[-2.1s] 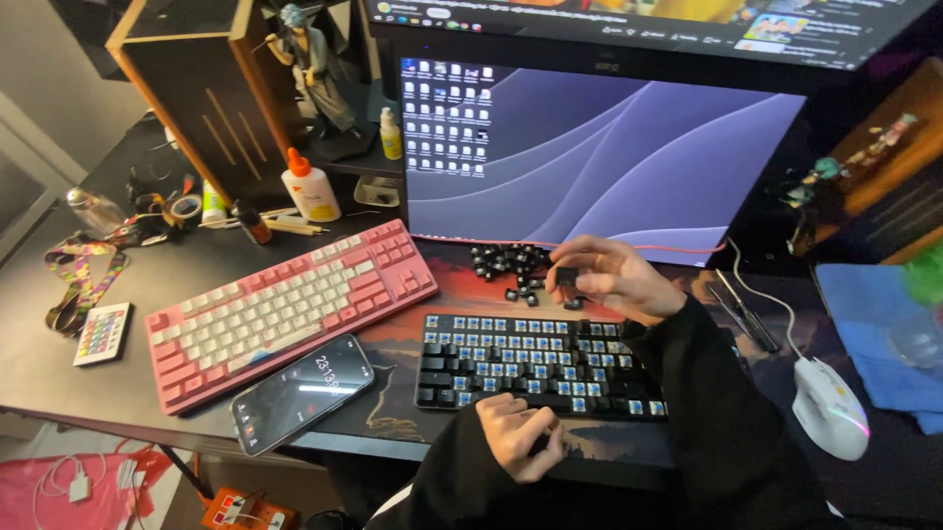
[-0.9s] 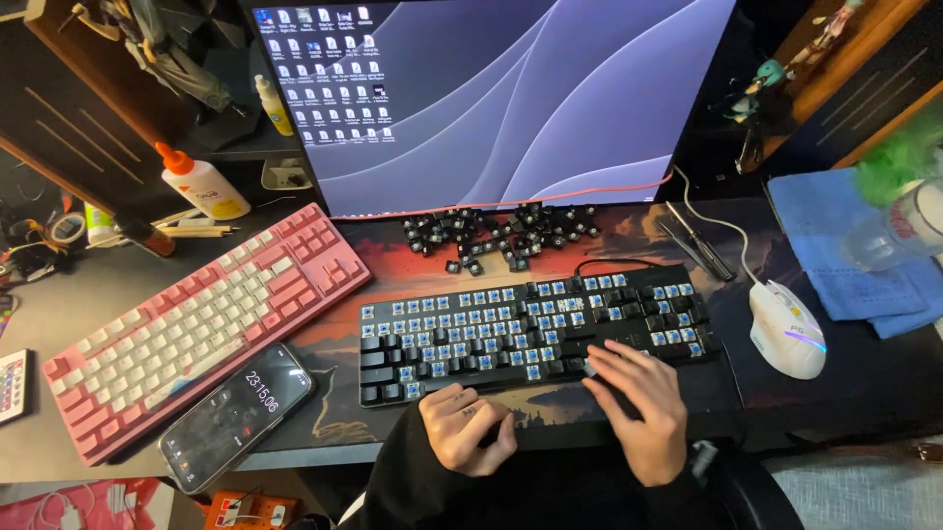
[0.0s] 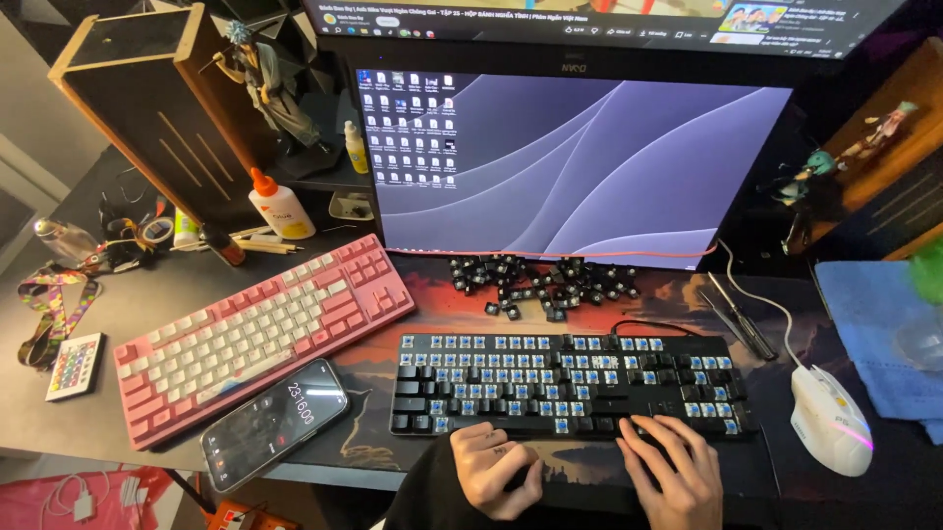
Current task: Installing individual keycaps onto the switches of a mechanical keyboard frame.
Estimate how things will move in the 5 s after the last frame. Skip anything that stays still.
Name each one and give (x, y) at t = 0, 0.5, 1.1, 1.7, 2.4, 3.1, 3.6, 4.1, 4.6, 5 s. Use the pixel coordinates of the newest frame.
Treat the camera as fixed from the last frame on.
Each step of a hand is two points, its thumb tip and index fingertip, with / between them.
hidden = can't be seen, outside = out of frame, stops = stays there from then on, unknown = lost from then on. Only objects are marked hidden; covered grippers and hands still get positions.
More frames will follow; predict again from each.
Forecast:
black keycap: hidden hidden hidden hidden hidden hidden hidden hidden (469, 262) (499, 305)
left hand: (540, 455)/(518, 476) (538, 454)/(519, 474) (542, 454)/(525, 464) (563, 478)/(573, 429) (549, 466)/(554, 430) (553, 470)/(562, 429) (551, 474)/(562, 425) (551, 471)/(563, 427) (549, 463)/(564, 427) (536, 462)/(545, 430)
right hand: (622, 446)/(619, 424) (621, 445)/(621, 420) (628, 446)/(623, 411) (623, 443)/(622, 412) (565, 437)/(559, 413) (577, 376)/(597, 389) (525, 298)/(515, 280) (480, 287)/(469, 270) (486, 271)/(466, 254) (512, 307)/(488, 299)

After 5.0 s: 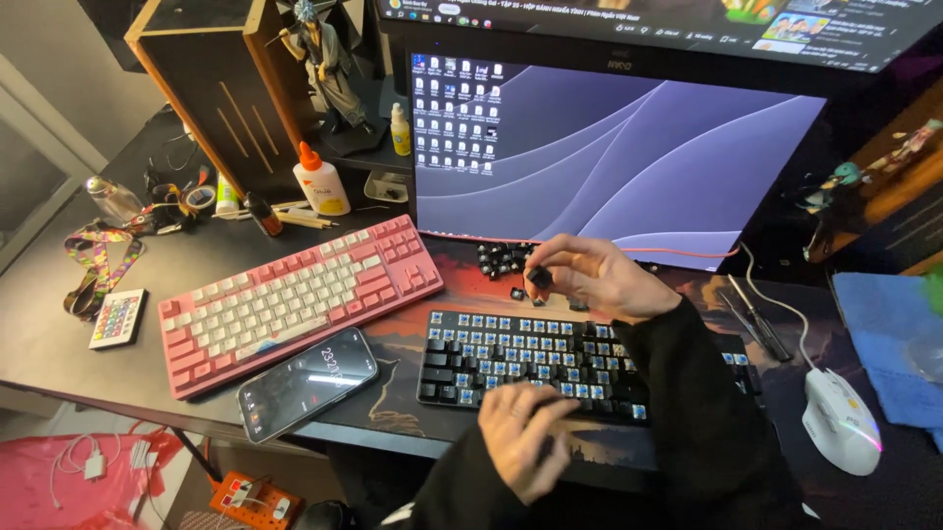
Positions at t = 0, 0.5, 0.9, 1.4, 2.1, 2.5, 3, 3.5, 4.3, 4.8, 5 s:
black keycap: (539, 277) (486, 391) (463, 395) (469, 401) hidden hidden hidden hidden hidden hidden hidden
white wired mouse: (841, 421) (841, 421) (841, 421) (841, 421) (841, 421) (832, 409) (834, 408) (843, 403) (856, 408) stops
left hand: (560, 431)/(572, 401) (421, 343)/(432, 342) (433, 348)/(444, 345) (442, 354)/(450, 352) (482, 350)/(481, 328) (497, 356)/(480, 305) (499, 355)/(484, 302) (496, 360)/(483, 308) (503, 380)/(491, 326) (466, 388)/(452, 388) (459, 392)/(454, 390)
right hand: (553, 278)/(529, 271) (485, 406)/(477, 387) (464, 406)/(460, 389) (470, 413)/(472, 400) (748, 393)/(751, 405) (810, 402)/(829, 367) (816, 401)/(819, 373) (821, 412)/(837, 369) (827, 419)/(841, 375) (829, 421)/(834, 382) (826, 415)/(833, 377)

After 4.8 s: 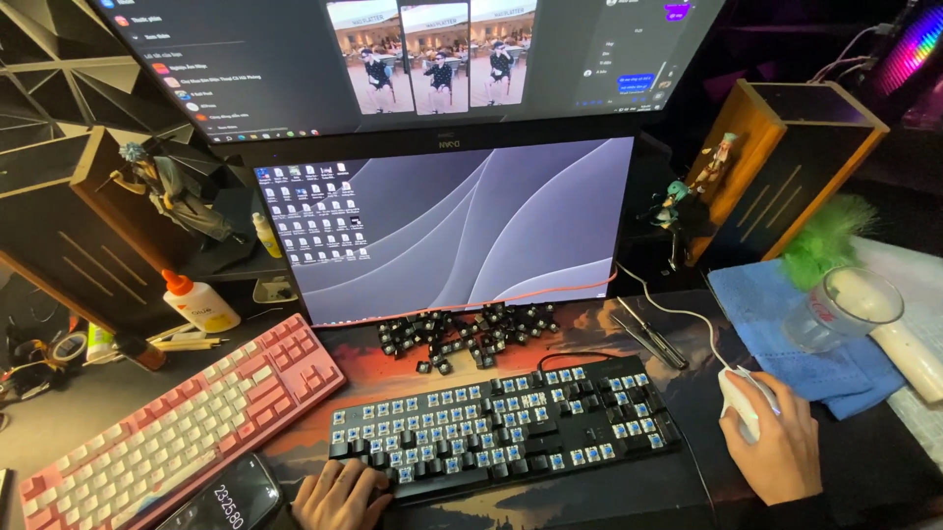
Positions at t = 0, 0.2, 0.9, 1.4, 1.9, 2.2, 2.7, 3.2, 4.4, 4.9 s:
white wired mouse: (744, 405) (744, 403) (742, 401) (741, 400) (731, 396) (718, 405) (714, 411) (714, 410) (714, 411) (727, 399)

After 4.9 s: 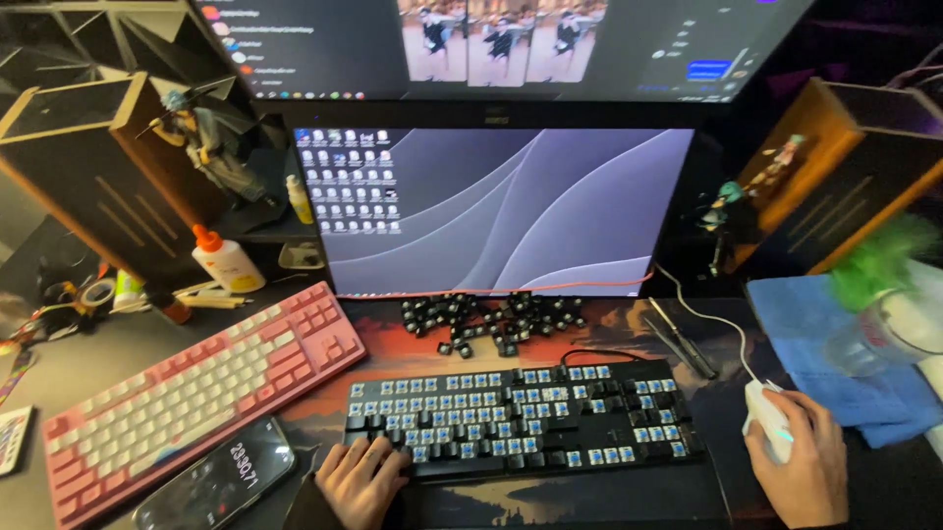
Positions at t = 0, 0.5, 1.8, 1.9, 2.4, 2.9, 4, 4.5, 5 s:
right hand: (759, 428)/(765, 393) (757, 426)/(763, 390) (757, 426)/(760, 392) (757, 426)/(761, 390) (758, 432)/(785, 403) (760, 433)/(777, 388) (760, 432)/(774, 389) (759, 434)/(783, 403) (758, 432)/(772, 392)

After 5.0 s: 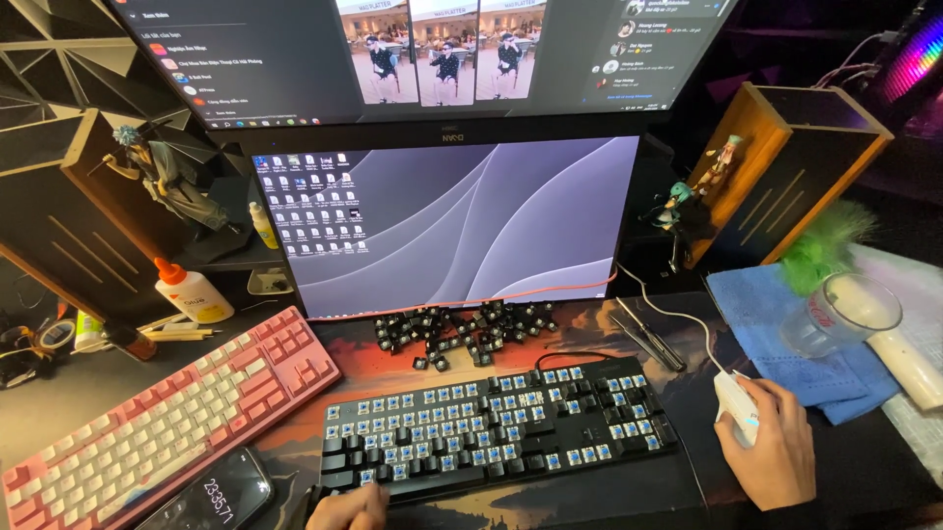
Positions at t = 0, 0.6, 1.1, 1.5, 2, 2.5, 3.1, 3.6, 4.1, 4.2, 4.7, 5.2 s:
left hand: (389, 494)/outside (367, 475)/(390, 463) (358, 478)/(394, 479) (364, 488)/(389, 497) (344, 491)/(354, 517) (363, 496)/(362, 498) (372, 493)/(370, 505) (347, 477)/(369, 447) (349, 462)/(365, 442) (357, 457)/(371, 447) (363, 466)/(376, 453) (360, 448)/(377, 452)

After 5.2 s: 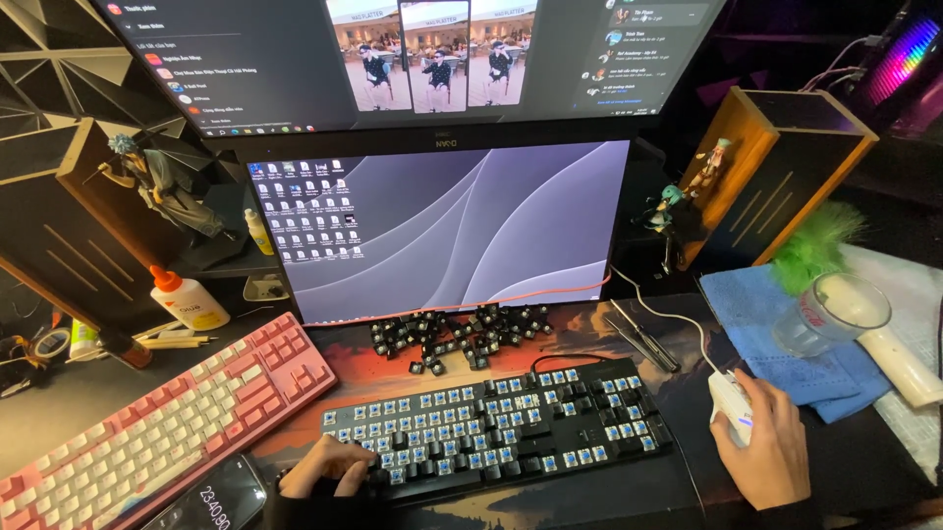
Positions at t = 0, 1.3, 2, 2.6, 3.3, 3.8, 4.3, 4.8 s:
left hand: (359, 454)/(375, 457) (398, 510)/(382, 444) (399, 509)/(382, 440) (217, 466)/(142, 457) (183, 475)/(149, 443) (173, 484)/(135, 461) stops

